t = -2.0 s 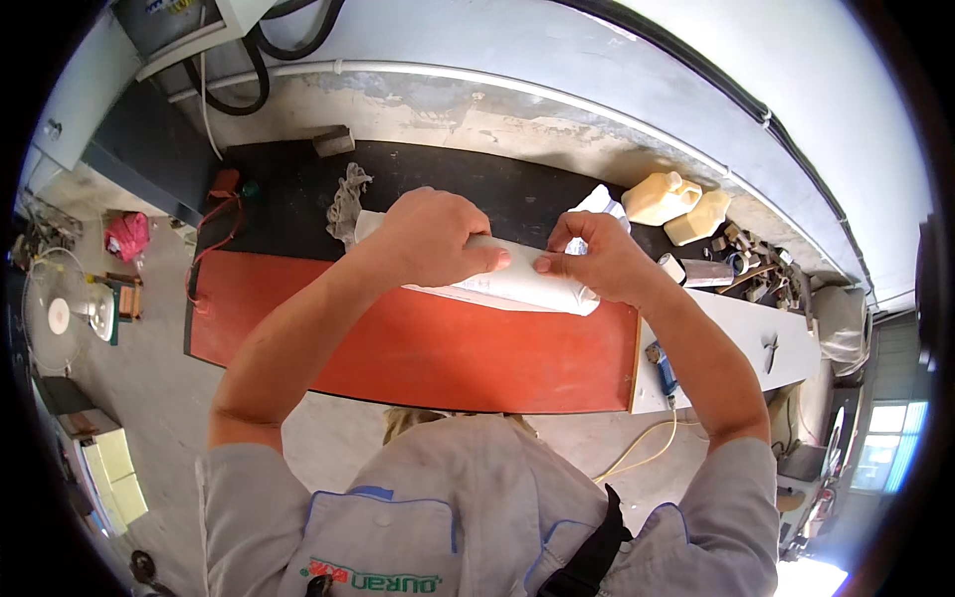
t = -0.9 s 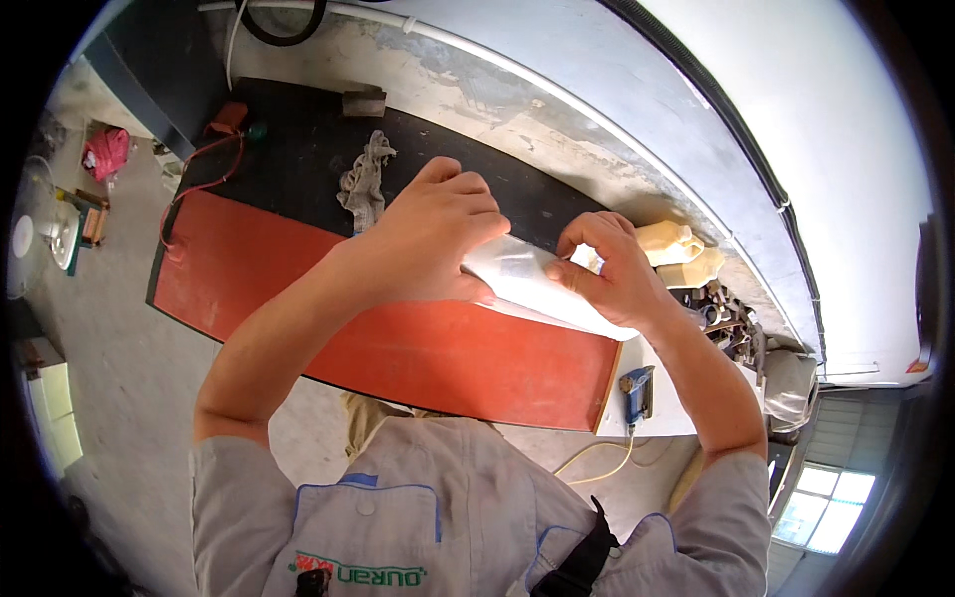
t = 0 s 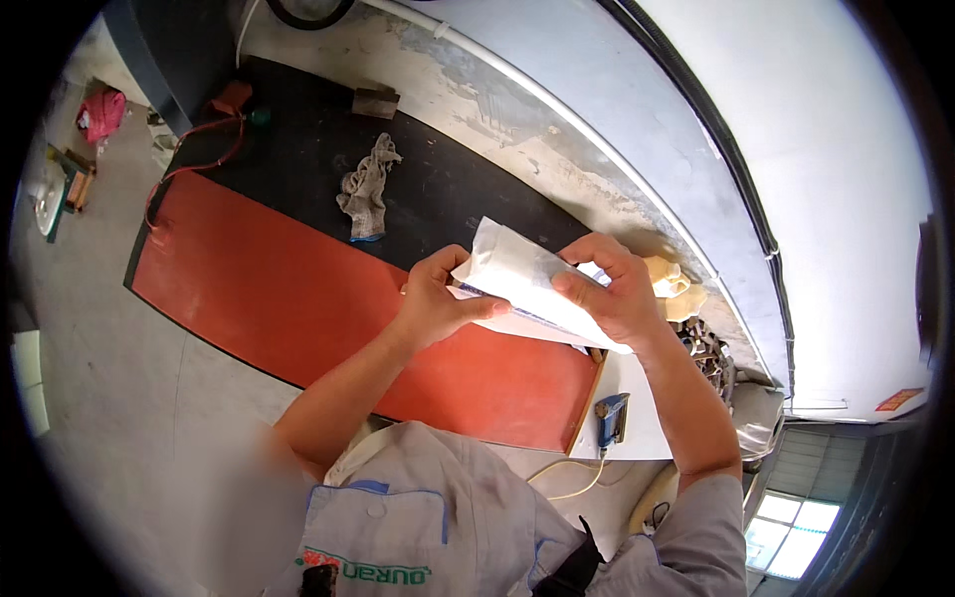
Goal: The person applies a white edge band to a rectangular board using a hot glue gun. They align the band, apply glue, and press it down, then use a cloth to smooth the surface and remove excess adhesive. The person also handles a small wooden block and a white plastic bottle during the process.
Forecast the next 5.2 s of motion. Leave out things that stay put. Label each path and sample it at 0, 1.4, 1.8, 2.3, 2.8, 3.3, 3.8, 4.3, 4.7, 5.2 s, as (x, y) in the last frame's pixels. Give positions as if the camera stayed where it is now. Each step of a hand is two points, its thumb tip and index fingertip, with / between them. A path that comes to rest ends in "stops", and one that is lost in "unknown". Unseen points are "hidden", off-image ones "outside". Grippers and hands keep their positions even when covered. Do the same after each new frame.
board with white edge band: (530, 294) (510, 301) (514, 297) (516, 302) (525, 308) (528, 300) (545, 311) (551, 305) (553, 314) (533, 305)
left hand: (507, 306)/(484, 278) (516, 316)/(478, 291) (517, 317)/(477, 292) (514, 320)/(480, 290) (498, 323)/(477, 288) (487, 318)/(475, 269) (508, 283)/(501, 247) (538, 259)/(524, 238) (615, 305)/(577, 280) (610, 291)/(575, 275)
right hand: (553, 284)/(567, 266) (509, 249)/(514, 256) (508, 251)/(513, 253) (508, 259)/(512, 258) (498, 282)/(494, 264) (578, 308)/(565, 283) (618, 320)/(611, 302) (580, 349)/(592, 334) (551, 329)/(580, 327) (554, 321)/(551, 301)

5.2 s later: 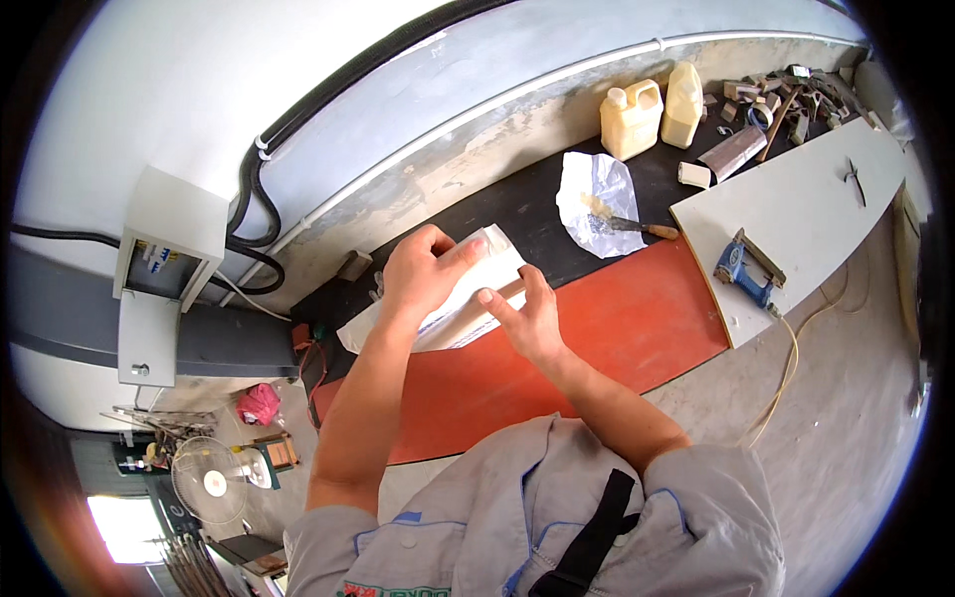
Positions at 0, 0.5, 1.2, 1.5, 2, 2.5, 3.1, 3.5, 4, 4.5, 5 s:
board with white edge band: (448, 306) (449, 308) (458, 296) (466, 287) (476, 287) (476, 290) (478, 310) (487, 302) (470, 283) (419, 326) (429, 319)
gray-faced wooden block: hidden hidden hidden hidden (730, 106) (730, 106) (730, 110) (741, 115) (700, 86) (467, 244) (470, 269)
small cream curved block: (694, 175) (694, 175) (694, 175) (694, 175) (687, 181) (687, 178) (669, 156) stops
left hand: (477, 239)/(448, 260) (471, 250)/(457, 262) (460, 252)/(455, 253) (450, 266)/(441, 259) (446, 265)/(433, 271) (424, 264)/(416, 275) (395, 284)/(387, 309) (409, 282)/(406, 300) (442, 257)/(436, 264) (448, 266)/(446, 240) (393, 350)/(367, 327)
right hand: (478, 298)/(512, 268) (476, 293)/(502, 270) (554, 278)/(581, 258) (674, 202)/(707, 191) (680, 192)/(696, 168) (677, 190)/(697, 167) (716, 115)/(735, 115) (762, 128)/(747, 125) (725, 87)/(668, 86) (498, 278)/(475, 239) (498, 295)/(479, 244)

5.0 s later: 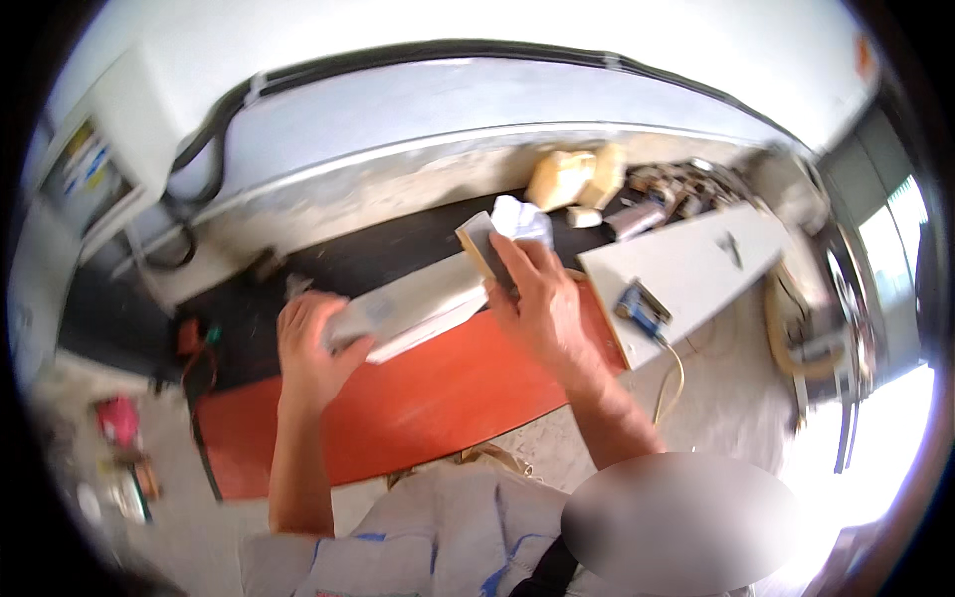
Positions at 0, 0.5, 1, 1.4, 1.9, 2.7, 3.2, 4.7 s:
board with white edge band: (410, 307) (437, 288) (392, 319) (361, 342) (346, 355) (383, 339) (403, 321) (433, 283)
putty knife with wooden handle: (558, 268) (558, 268) (558, 268) (558, 268) (558, 268) (558, 268) (558, 268) (578, 268)
gray-faced wooden block: (489, 254) (600, 304) (639, 244) (649, 203) (655, 173) (637, 186) stops
left hand: (358, 340)/(342, 307) (375, 315)/(369, 261) (343, 326)/(303, 286) (299, 347)/(269, 303) (257, 342)/(237, 317) (329, 350)/(294, 295) (361, 337)/(328, 285) (422, 306)/(387, 261)
right hand: (500, 284)/(502, 234) (594, 306)/(591, 303) (633, 242)/(634, 243) (641, 203)/(642, 205) (655, 180)/(648, 181) (669, 230)/(667, 231) (626, 248)/(624, 244) (584, 277)/(581, 283)

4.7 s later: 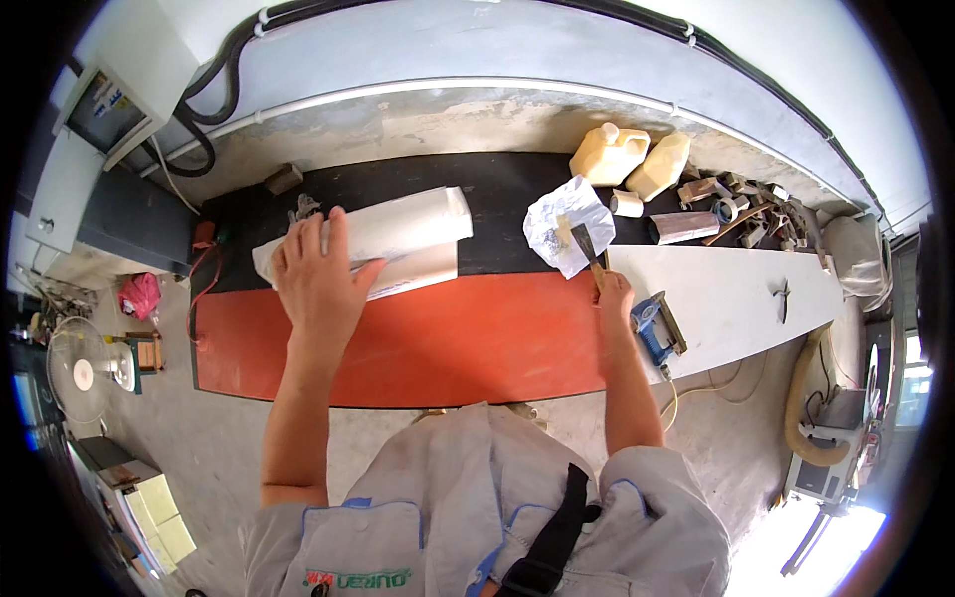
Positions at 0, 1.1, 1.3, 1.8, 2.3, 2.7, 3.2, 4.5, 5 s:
board with white edge band: (385, 242) (386, 245) (375, 254) (349, 247) (323, 251) (315, 247) (319, 245) (321, 242) (330, 243)
putty knife with wooden handle: (592, 260) (584, 298) (616, 304) (387, 227) (426, 224) (395, 225) (299, 256) (477, 206) (433, 218)
left hand: (371, 264)/(337, 212) (364, 269)/(337, 219) (330, 280)/(307, 230) (323, 285)/(297, 240) (318, 288)/(291, 242) (320, 284)/(288, 236) (323, 288)/(288, 242) stops
right hand: (598, 271)/(594, 276) (592, 309)/(599, 303) (632, 282)/(630, 274) (408, 241)/(419, 209) (430, 237)/(457, 217) (403, 239)/(417, 211) (312, 275)/(316, 242) (466, 219)/(482, 193) (426, 230)/(443, 200)

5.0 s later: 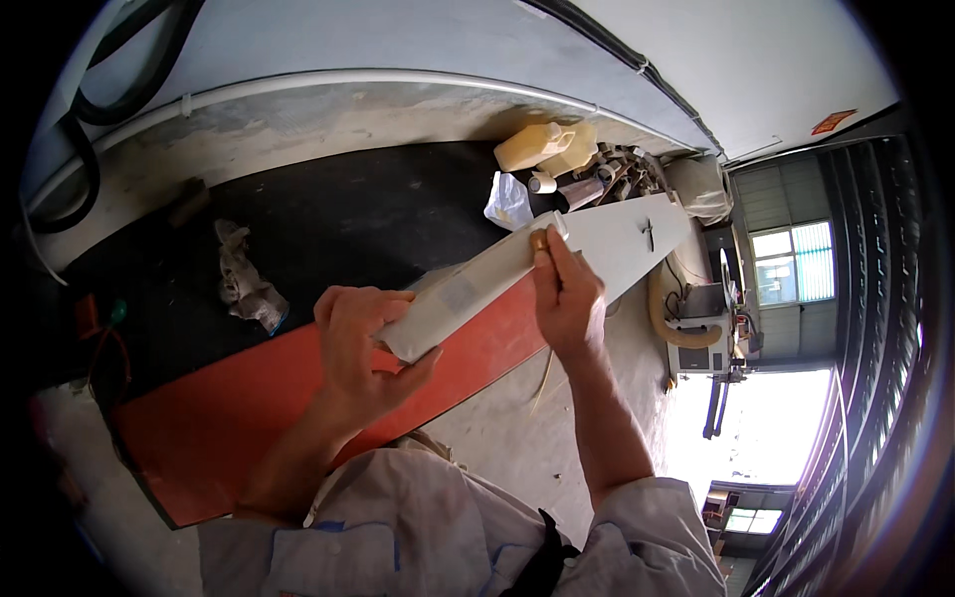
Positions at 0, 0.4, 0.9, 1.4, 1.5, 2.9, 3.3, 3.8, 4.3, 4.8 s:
board with white edge band: (470, 290) (465, 288) (466, 291) (481, 293) (485, 296) (437, 306) (478, 286) (481, 284) (475, 288) (480, 302)
putty knife with wooden handle: (539, 242) (520, 248) (499, 260) (586, 239) (558, 258) (477, 200) (488, 206) stops
left hand: (423, 346)/(404, 308) (423, 346)/(403, 308) (422, 347)/(406, 312) (427, 354)/(409, 317) (429, 353)/(414, 320) (400, 394)/(373, 349) (479, 299)/(471, 263) (509, 269)/(477, 262) (516, 256)/(466, 261) (522, 268)/(484, 278)
right hand: (541, 254)/(551, 226) (521, 265)/(528, 239) (510, 278)/(518, 249) (597, 244)/(599, 229) (557, 281)/(561, 270) (442, 227)/(456, 206) (524, 237)/(501, 215) (521, 250)/(534, 212) (529, 246)/(513, 218) (537, 262)/(516, 235)

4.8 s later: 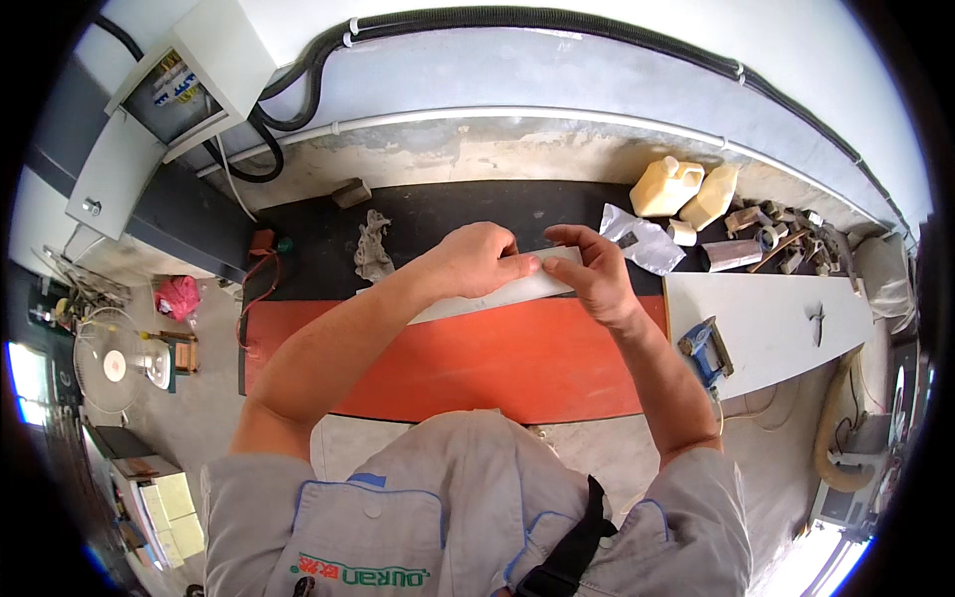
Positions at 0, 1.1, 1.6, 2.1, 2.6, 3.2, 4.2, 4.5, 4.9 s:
board with white edge band: (485, 288) (490, 288) (488, 269) (482, 372) (478, 370) (480, 367) (487, 350) (487, 350) (490, 357)
left hand: (534, 267)/(504, 273) (511, 271)/(504, 261) (412, 269)/(402, 250) (449, 448)/(444, 431) (432, 448)/(432, 437) (442, 449)/(438, 440) (428, 454)/(425, 440) (446, 453)/(447, 443) (451, 443)/(456, 439)
right hand: (548, 263)/(545, 240) (557, 264)/(564, 250) (552, 244)/(541, 223) (538, 440)/(545, 418) (499, 459)/(505, 442) (508, 455)/(506, 443) (530, 458)/(540, 451) (499, 429)/(494, 428) (507, 430)/(504, 431)

